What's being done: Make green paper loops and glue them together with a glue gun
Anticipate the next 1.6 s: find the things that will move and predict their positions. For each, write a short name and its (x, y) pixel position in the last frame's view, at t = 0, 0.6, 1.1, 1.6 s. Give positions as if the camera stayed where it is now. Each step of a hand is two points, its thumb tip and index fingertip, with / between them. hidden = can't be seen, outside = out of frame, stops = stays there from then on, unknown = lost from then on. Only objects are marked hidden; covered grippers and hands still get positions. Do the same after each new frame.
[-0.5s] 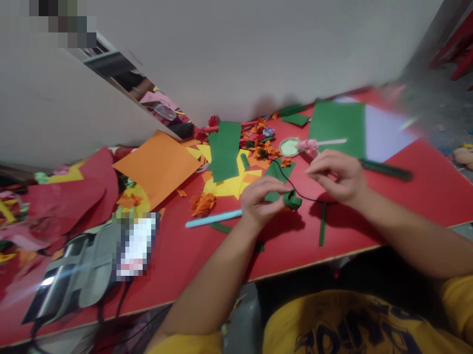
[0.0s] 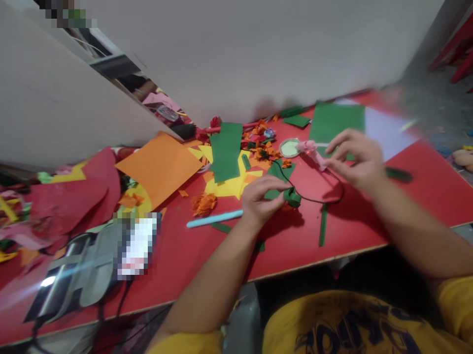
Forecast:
left hand: (288, 189)/(291, 188) (291, 191)/(291, 190) (294, 198)/(295, 195) (297, 200)/(297, 197)
right hand: (321, 162)/(333, 163) (333, 179)/(327, 182) (299, 198)/(299, 197) (299, 199)/(298, 200)

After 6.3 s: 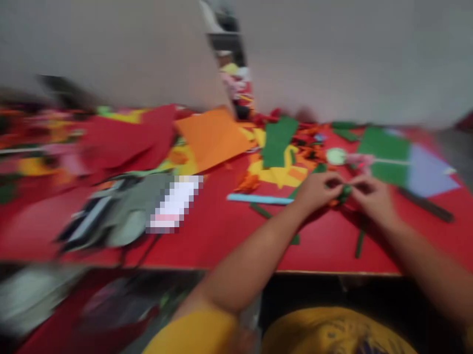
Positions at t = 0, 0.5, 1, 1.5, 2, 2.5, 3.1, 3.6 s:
green paper loop cluster: (344, 193) (348, 193) (347, 192) (347, 190) (347, 188) (345, 185) (348, 191) (339, 182)
left hand: (347, 189)/(349, 188) (345, 187)/(348, 185) (345, 186)/(348, 185) (345, 186)/(348, 185) (345, 182)/(346, 181) (343, 180)/(346, 179) (345, 186)/(350, 184) (344, 173)/(340, 171)
right hand: (346, 185)/(346, 185) (350, 187)/(352, 188) (353, 186)/(353, 188) (350, 186)/(352, 185) (354, 184)/(357, 187) (362, 178)/(355, 175) (355, 186)/(351, 187) (366, 237)/(353, 232)

